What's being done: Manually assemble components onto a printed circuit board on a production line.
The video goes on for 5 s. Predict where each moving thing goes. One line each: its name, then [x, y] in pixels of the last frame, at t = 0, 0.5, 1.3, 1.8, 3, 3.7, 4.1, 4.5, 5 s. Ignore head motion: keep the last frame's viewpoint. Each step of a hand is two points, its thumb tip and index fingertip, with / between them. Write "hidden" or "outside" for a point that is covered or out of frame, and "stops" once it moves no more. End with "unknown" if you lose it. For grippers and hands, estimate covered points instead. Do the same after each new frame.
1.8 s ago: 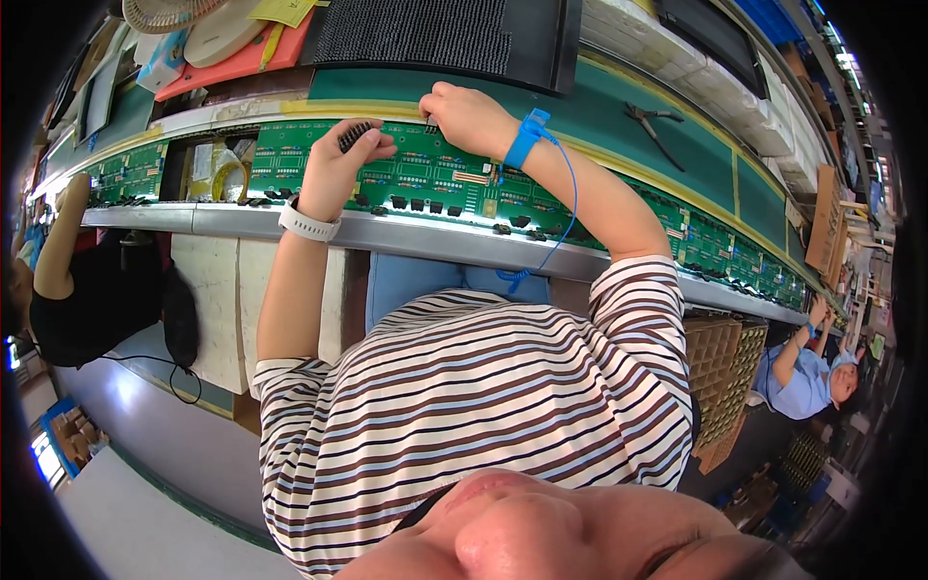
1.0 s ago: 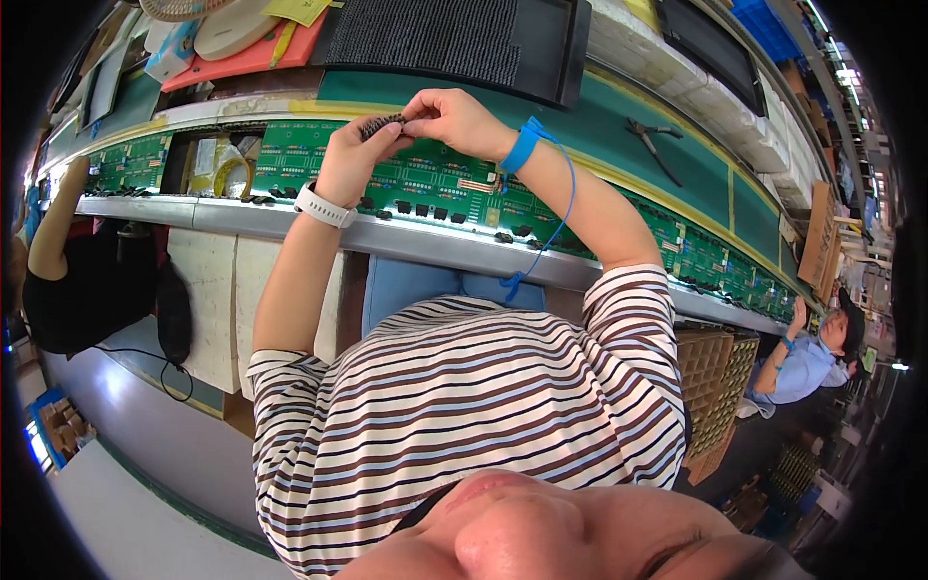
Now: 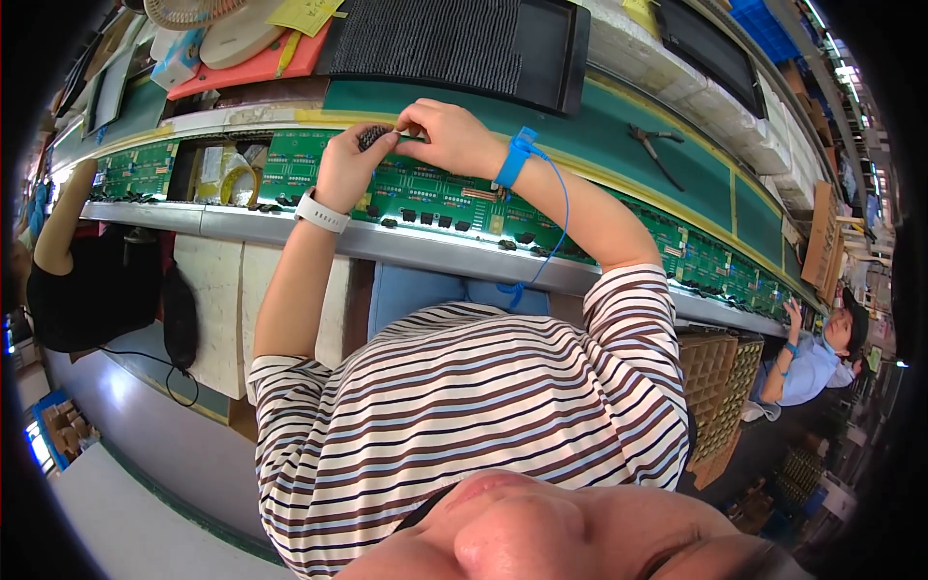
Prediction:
first stack of black components: [373, 136] [378, 131] [360, 137] [336, 144] [332, 167] [395, 162] [399, 147] [366, 137] [360, 136]
left hand: [391, 136]/[388, 132] [391, 133]/[391, 127] [381, 134]/[380, 129] [360, 136]/[361, 129] [351, 165]/[345, 156] [418, 164]/[413, 150] [425, 144]/[427, 133] [392, 130]/[393, 123] [379, 140]/[384, 130]
right hand: [406, 143]/[405, 130] [399, 129]/[397, 127] [414, 137]/[408, 131] [393, 120]/[392, 119] [403, 128]/[403, 130] [444, 173]/[445, 151] [420, 156]/[415, 144] [428, 125]/[421, 126] [436, 137]/[424, 133]

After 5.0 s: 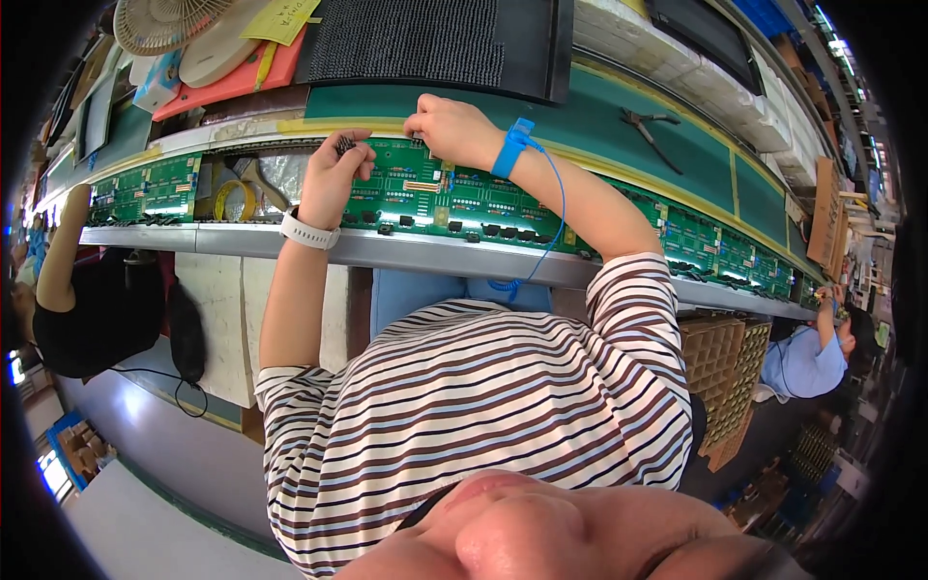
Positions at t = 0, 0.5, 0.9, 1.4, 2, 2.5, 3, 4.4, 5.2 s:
first stack of black components: [344, 144] [348, 145] [364, 140] [363, 143] [318, 137] [325, 140] [343, 136] [317, 144] [324, 145]
small black component: hidden hidden hidden [379, 129] [403, 136] hidden hidden hidden hidden
left hand: [363, 145]/[369, 135] [368, 142]/[371, 131] [379, 136]/[385, 122] [381, 143]/[386, 135] [337, 129]/[343, 121] [343, 132]/[348, 122] [363, 132]/[361, 119] [333, 140]/[338, 124] [341, 136]/[343, 115]
right hand: [423, 137]/[411, 134] [423, 140]/[410, 139] [395, 145]/[389, 136] [381, 135]/[378, 126] [406, 129]/[397, 129] [406, 136]/[398, 134] [399, 139]/[393, 133] [384, 133]/[378, 134] [361, 151]/[353, 138]

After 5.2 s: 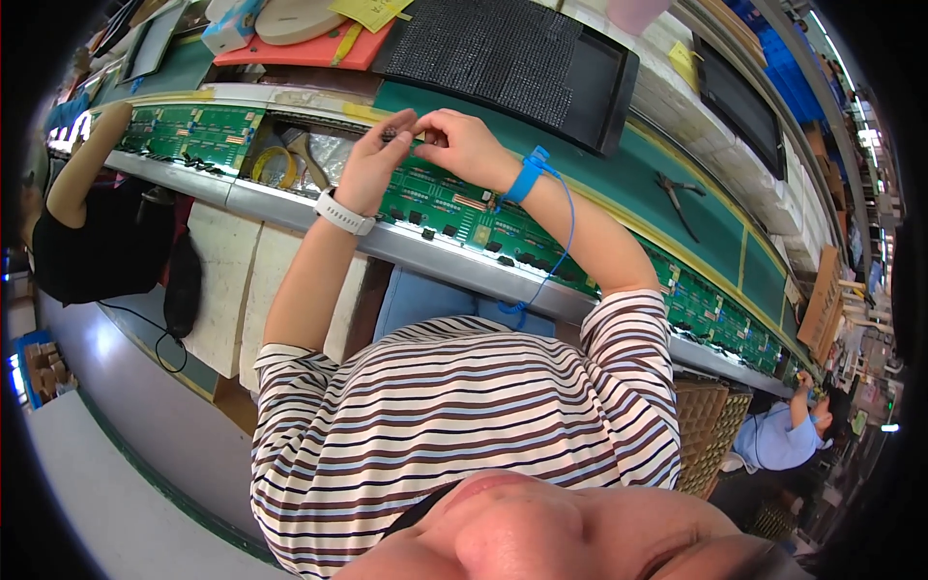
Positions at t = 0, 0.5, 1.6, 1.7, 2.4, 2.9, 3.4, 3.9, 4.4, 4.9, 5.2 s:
second stack of black components: hidden hidden hidden hidden hidden hidden hidden [568, 102] [536, 111] [431, 142] [428, 145]
green circuit board: [222, 138] [222, 138] [222, 138] [222, 138] [302, 151] [322, 157] [352, 161] [385, 169] [386, 179] stops
small black component: hidden [432, 127] [408, 114] [410, 116] hidden hidden hidden hidden hidden hidden hidden
left hand: [409, 133]/[413, 114] [396, 132]/[391, 110] [347, 124]/[307, 92] [336, 125]/[296, 96] [341, 159]/[308, 139] [364, 171]/[338, 147] [392, 180]/[368, 151] [431, 197]/[407, 164] [466, 175]/[441, 120] [453, 143]/[450, 141] [451, 144]/[453, 143]
right hand: [423, 152]/[417, 139] [435, 124]/[426, 123] [409, 116]/[407, 117] [411, 118]/[407, 118] [414, 133]/[407, 134] [488, 100]/[484, 85] [553, 99]/[565, 82] [564, 115]/[561, 85] [535, 126]/[541, 86] [453, 167]/[456, 133] [469, 139]/[463, 133]

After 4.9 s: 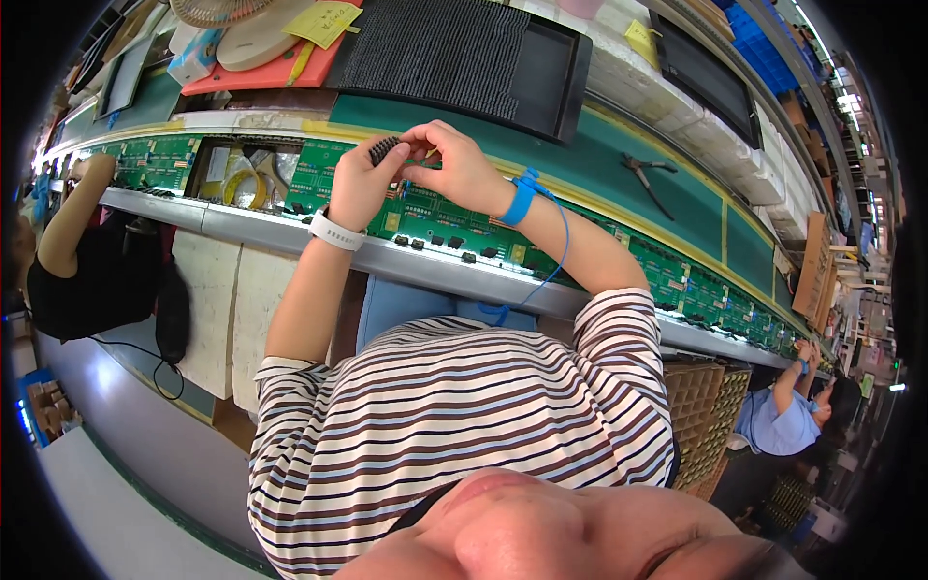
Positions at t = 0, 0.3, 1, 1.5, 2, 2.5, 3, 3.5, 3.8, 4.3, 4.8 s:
second stack of black components: [384, 149] [383, 152] [361, 148] [382, 149] [333, 143] [331, 160] [372, 179] [362, 155] [353, 148] [324, 146] [387, 205]
small black component: hidden hidden hidden hidden hidden hidden hidden hidden hidden [385, 132] [389, 151]
left hand: [406, 148]/[404, 146] [404, 148]/[408, 148] [380, 147]/[383, 146] [398, 149]/[397, 144] [354, 135]/[360, 131] [347, 157]/[345, 150] [381, 184]/[374, 176] [383, 155]/[385, 155] [368, 145]/[376, 142] [348, 140]/[352, 138] [392, 210]/[393, 191]
right hand: [406, 170]/[406, 137] [423, 141]/[418, 136] [425, 153]/[418, 151] [428, 164]/[421, 158] [383, 135]/[378, 133] [389, 140]/[380, 141] [384, 156]/[376, 157] [408, 163]/[399, 151] [372, 154]/[373, 144] [385, 130]/[379, 130] [392, 137]/[385, 138]

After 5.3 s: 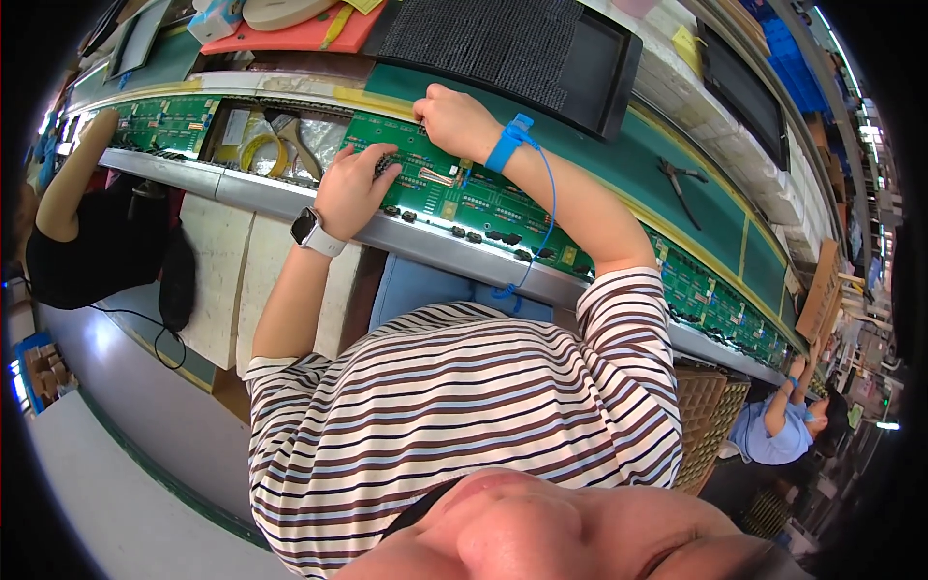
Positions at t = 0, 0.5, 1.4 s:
right hand: [427, 120]/[423, 120] [426, 124]/[426, 123] [435, 170]/[440, 168]

